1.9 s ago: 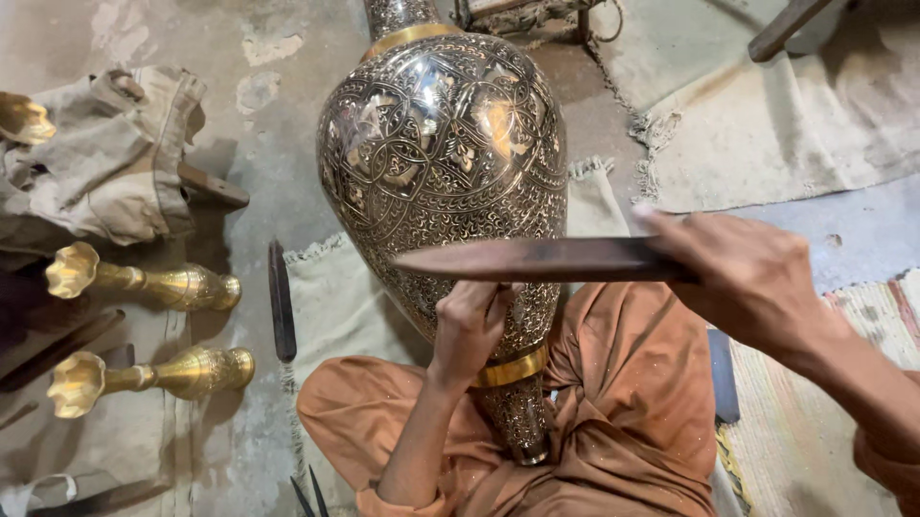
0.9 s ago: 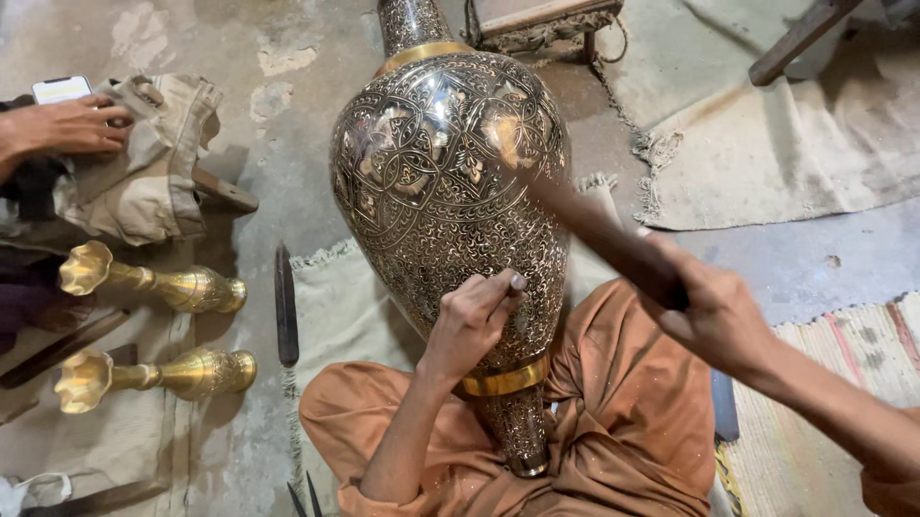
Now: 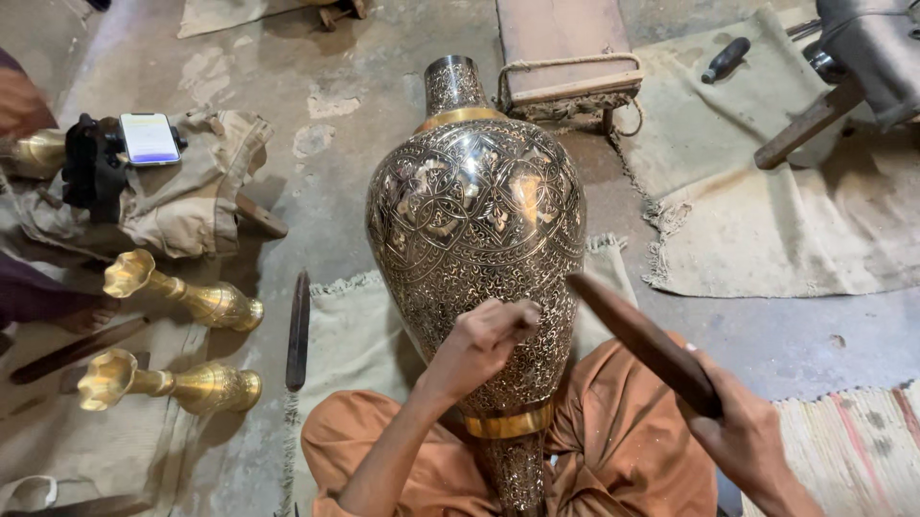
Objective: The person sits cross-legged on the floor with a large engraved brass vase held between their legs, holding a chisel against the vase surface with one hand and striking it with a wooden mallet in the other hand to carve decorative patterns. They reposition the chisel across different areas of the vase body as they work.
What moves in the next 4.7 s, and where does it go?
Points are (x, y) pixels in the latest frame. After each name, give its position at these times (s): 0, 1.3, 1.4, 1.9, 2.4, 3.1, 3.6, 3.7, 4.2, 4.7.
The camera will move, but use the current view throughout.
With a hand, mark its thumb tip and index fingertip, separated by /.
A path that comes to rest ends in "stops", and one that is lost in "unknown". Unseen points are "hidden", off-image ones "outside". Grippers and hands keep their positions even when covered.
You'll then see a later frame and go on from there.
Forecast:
wooden mallet stick: (647, 345) (621, 284) (688, 241) (661, 263) (596, 300) (620, 286) (589, 298) (606, 288) (697, 263) (730, 229)
small metal chisel: (528, 319) (536, 306) (537, 307) (534, 303) (536, 309) (538, 304) (537, 309) (538, 301) stops
left hand: (520, 329)/(533, 313) (532, 321)/(533, 299) (532, 321)/(536, 303) (532, 320)/(532, 295) (536, 319)/(541, 307) (533, 317)/(539, 296) (538, 319)/(545, 300) (534, 316)/(541, 291) stops
right hand: (683, 397)/(698, 348) (673, 333)/(704, 274) (676, 322)/(726, 263) (681, 323)/(735, 263) (674, 337)/(660, 292) (677, 319)/(692, 272) (668, 321)/(659, 289) (673, 311)/(679, 278) (662, 317)/(686, 286) (686, 308)/(713, 292)

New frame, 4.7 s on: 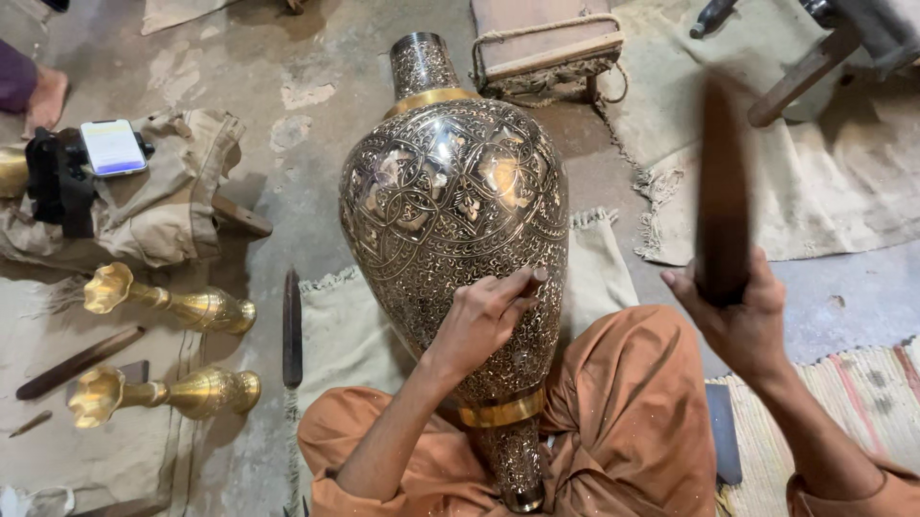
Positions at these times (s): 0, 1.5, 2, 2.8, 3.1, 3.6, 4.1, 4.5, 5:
wooden mallet stick: (723, 194) (667, 286) (641, 275) (574, 257) (558, 265) (582, 273) (590, 267) (566, 251) (538, 262)
small metal chisel: (536, 280) (533, 269) (488, 288) (498, 300) (497, 301) (500, 303) (494, 298) (495, 303) (492, 306)
left hand: (529, 300)/(538, 272) (533, 290)/(539, 256) (513, 287)/(508, 277) (519, 298)/(510, 291) (518, 298)/(508, 288) (512, 299)/(505, 292) (514, 289)/(503, 281) (513, 293)/(503, 287) (506, 288)/(500, 284)
right hand: (680, 278)/(708, 260) (659, 353)/(682, 335) (666, 333)/(687, 280) (679, 285)/(668, 228) (660, 276)/(630, 231) (670, 280)/(663, 226) (717, 276)/(671, 235) (679, 260)/(662, 201) (657, 258)/(636, 204)

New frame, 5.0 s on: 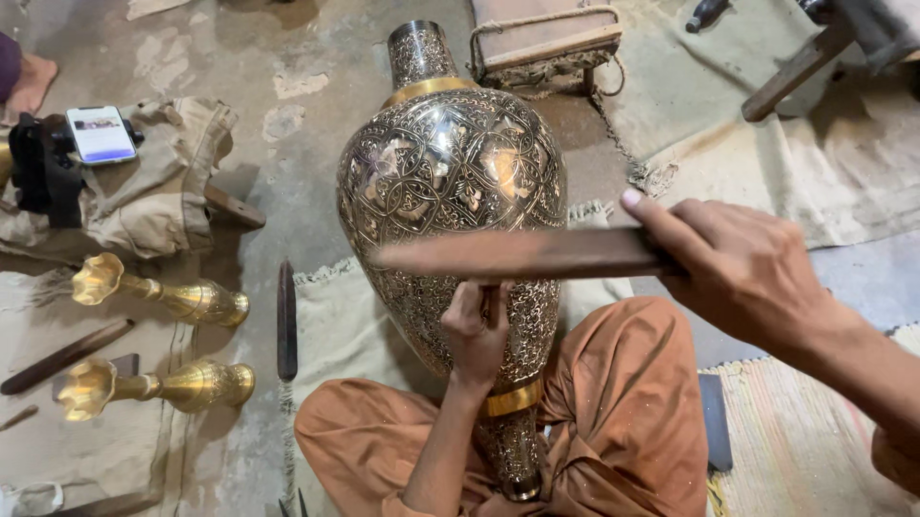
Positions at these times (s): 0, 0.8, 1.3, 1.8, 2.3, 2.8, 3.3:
wooden mallet stick: (535, 254) (530, 254) (519, 258) (533, 264) (520, 230) (541, 263) (514, 255)
right hand: (653, 250)/(633, 197) (635, 250)/(625, 196) (623, 246)/(592, 201) (633, 243)/(567, 217) (644, 243)/(640, 177) (651, 247)/(605, 212) (641, 237)/(639, 182)

